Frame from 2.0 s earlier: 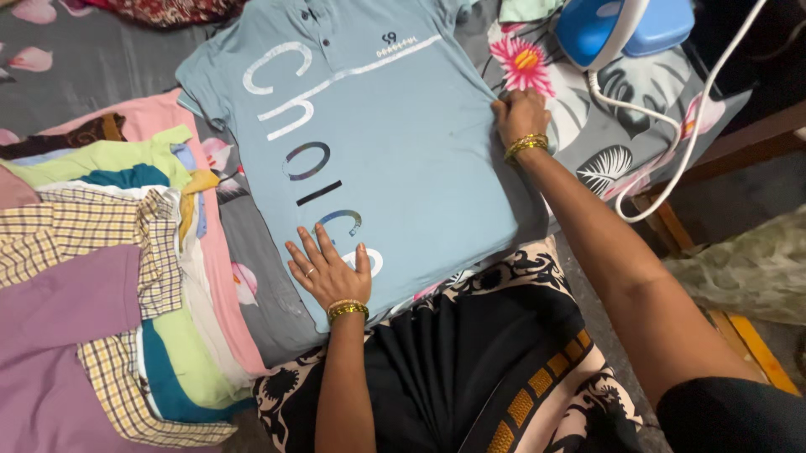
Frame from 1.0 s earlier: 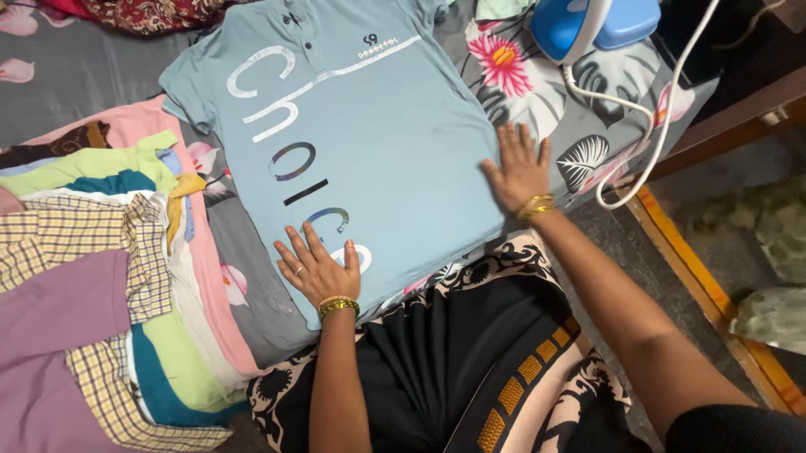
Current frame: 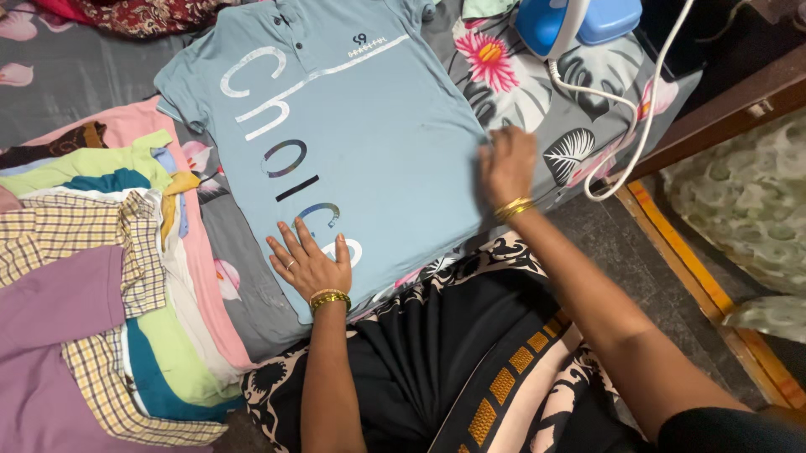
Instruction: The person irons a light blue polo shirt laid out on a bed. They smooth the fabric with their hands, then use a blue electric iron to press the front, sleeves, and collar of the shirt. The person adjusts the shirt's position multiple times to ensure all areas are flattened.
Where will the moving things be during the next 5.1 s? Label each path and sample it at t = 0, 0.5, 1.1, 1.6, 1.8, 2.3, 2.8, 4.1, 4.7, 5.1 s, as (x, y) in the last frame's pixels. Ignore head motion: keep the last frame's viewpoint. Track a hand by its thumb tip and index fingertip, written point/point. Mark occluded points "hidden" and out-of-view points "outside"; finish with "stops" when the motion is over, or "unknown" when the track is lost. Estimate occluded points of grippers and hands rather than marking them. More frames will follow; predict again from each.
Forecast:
left hand: (339, 237)/(294, 219) (337, 240)/(291, 223) (339, 284)/(305, 260) (298, 306)/(280, 312) (293, 308)/(285, 317) (291, 315)/(278, 316) (296, 318)/(280, 321) (278, 306)/(271, 310) (292, 307)/(275, 307) (294, 300)/(278, 295)
right hand: (476, 153)/(486, 139) (455, 181)/(470, 143) (495, 190)/(500, 156) (505, 205)/(514, 200) (505, 205)/(510, 202) (516, 206)/(519, 203) (518, 204)/(522, 199) (518, 202)/(519, 199) (519, 208)/(524, 200) (520, 208)/(527, 201)

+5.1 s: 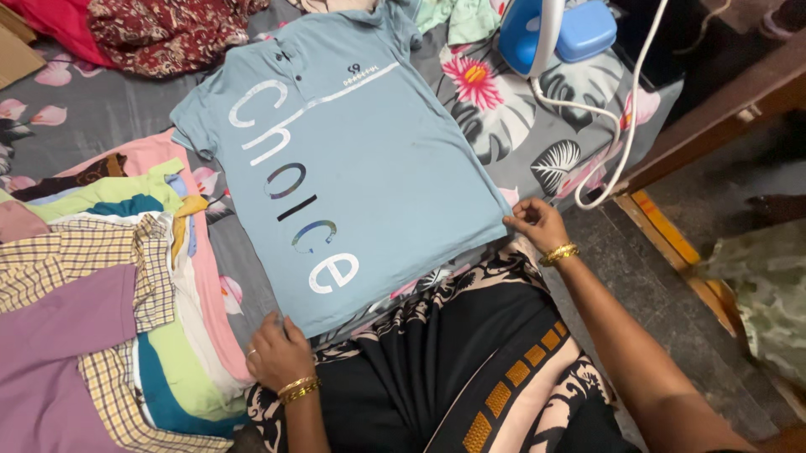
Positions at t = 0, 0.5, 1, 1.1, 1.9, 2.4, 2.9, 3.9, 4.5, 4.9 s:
blue and white electric iron: (533, 33) (533, 33) (525, 34) (521, 32) (390, 223) (363, 205) (403, 189) (465, 147) (496, 208) (404, 191)
left hand: (290, 319)/(275, 314) (392, 243)/(362, 217) (397, 243)/(364, 212) (397, 244)/(364, 213) (361, 285)/(316, 259) (360, 296)/(312, 273) (362, 299)/(314, 274) (361, 300)/(314, 274) (301, 307)/(268, 308) (301, 314)/(275, 318)
right hand: (508, 221)/(514, 214) (536, 131)/(546, 131) (515, 42)/(531, 31) (512, 36)/(524, 30) (380, 215)/(392, 194) (345, 187)/(362, 172) (387, 170)/(406, 154) (455, 124)/(483, 110) (490, 203)/(500, 175) (396, 192)/(400, 163)

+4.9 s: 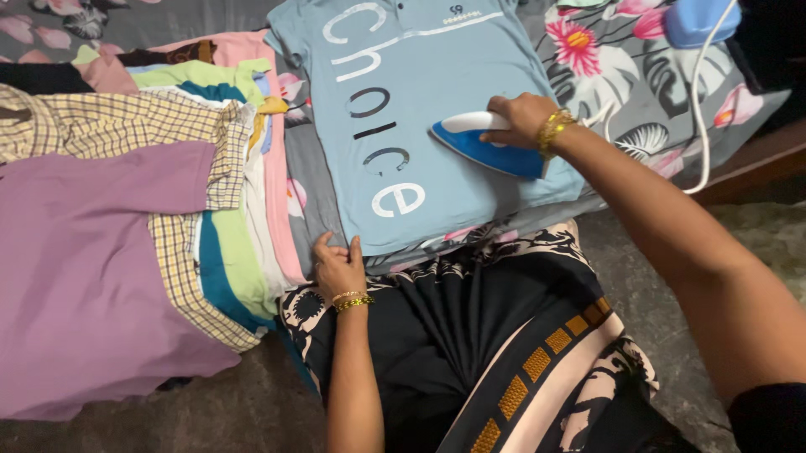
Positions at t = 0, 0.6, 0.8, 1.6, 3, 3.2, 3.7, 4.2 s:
blue and white electric iron: (494, 142) (462, 153) (449, 148) (384, 182) (466, 202) (480, 155) (462, 138) (466, 140)
left hand: (358, 239)/(332, 236) (356, 248)/(342, 239) (356, 248)/(341, 240) (356, 241)/(348, 251) (359, 256)/(349, 258) (359, 257)/(348, 260) (392, 193)/(378, 187) (401, 130)/(389, 133)
right hand: (486, 141)/(495, 114) (448, 150)/(458, 124) (433, 148)/(442, 122) (363, 173)/(380, 158) (449, 198)/(465, 177) (462, 138)/(486, 127) (443, 110)/(468, 103) (450, 117)/(472, 115)

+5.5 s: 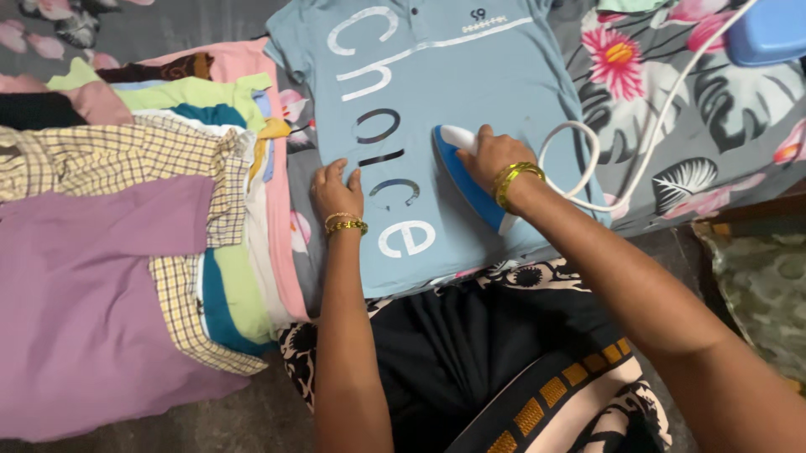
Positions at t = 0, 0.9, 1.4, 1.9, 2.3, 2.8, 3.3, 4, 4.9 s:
blue and white electric iron: (474, 176) (469, 171) (470, 173) (481, 172) (407, 186) (387, 159) (407, 173) (427, 157) (431, 227)
left hand: (359, 169)/(348, 162) (355, 151)/(347, 155) (355, 176)/(324, 164) (377, 261)/(333, 245) (374, 279)/(355, 270) (366, 275)/(362, 283) stops
right hand: (459, 152)/(485, 144) (455, 151)/(484, 142) (455, 151)/(484, 142) (462, 151)/(492, 141) (387, 165)/(417, 149) (364, 135)/(392, 125) (384, 147)/(413, 137) (404, 128)/(434, 121) (410, 201)/(441, 191)

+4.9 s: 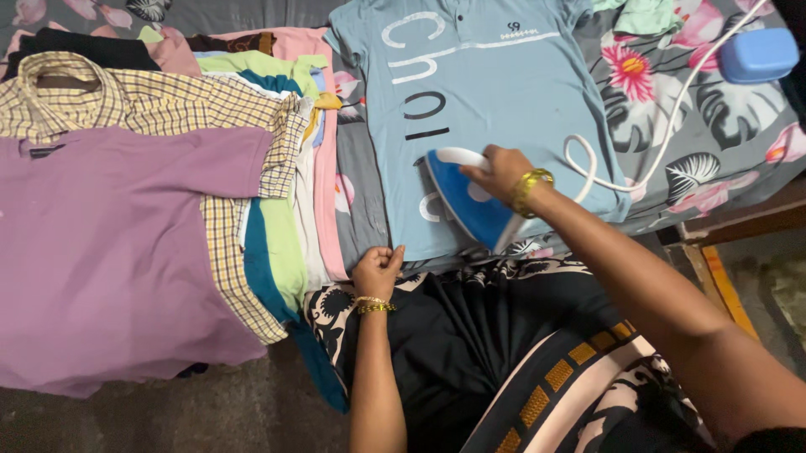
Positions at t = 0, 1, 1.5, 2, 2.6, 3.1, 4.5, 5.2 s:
blue and white electric iron: (475, 196) (409, 133) (399, 98) (399, 110) (405, 179) (422, 233) (497, 183) (538, 233)
left hand: (402, 248)/(395, 258) (399, 250)/(393, 259) (404, 255)/(394, 261) (403, 254)/(394, 263) (395, 256)/(386, 261) (370, 259)/(370, 266) (377, 255)/(374, 265) (395, 252)/(384, 248)
right hand: (460, 169)/(485, 166) (386, 104)/(410, 102) (386, 80)/(391, 68) (372, 79)/(394, 77) (382, 157)/(403, 144) (402, 241)/(410, 214) (485, 188)/(499, 162) (530, 264)/(528, 235)

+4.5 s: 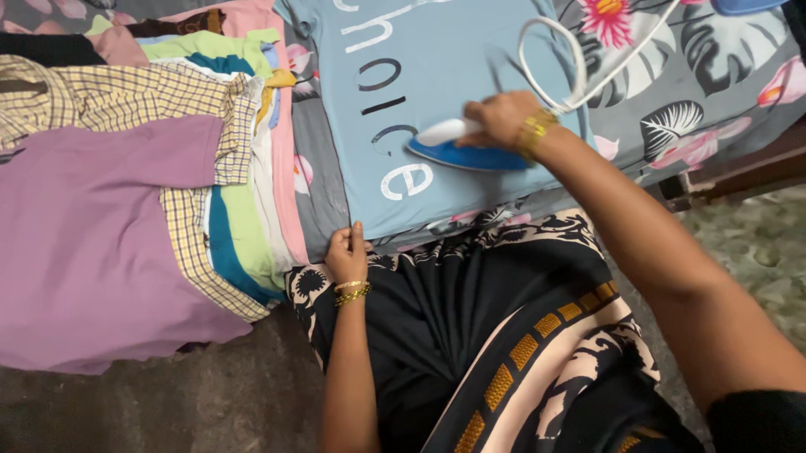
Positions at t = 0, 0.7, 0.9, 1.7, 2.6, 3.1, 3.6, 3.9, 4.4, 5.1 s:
blue and white electric iron: (470, 142) (514, 191) (535, 175) (585, 82) (674, 190) (757, 81) (691, 68) (693, 53) (696, 38) (696, 42)
left hand: (359, 224)/(358, 233) (373, 219)/(362, 216) (424, 208)/(412, 187) (453, 219)/(447, 179) (433, 195)/(423, 174) (434, 192)/(425, 178) (437, 193)/(428, 178) (437, 195)/(430, 188) (397, 202)/(389, 198) (371, 195)/(348, 193)
right hand: (456, 148)/(473, 119) (506, 224)/(505, 194) (527, 175)/(549, 156) (584, 47)/(617, 46) (681, 169)/(715, 178) (786, 91)/(801, 83) (652, 108)/(690, 91) (651, 95)/(705, 71) (660, 77)/(706, 54) (575, 139)/(599, 143)

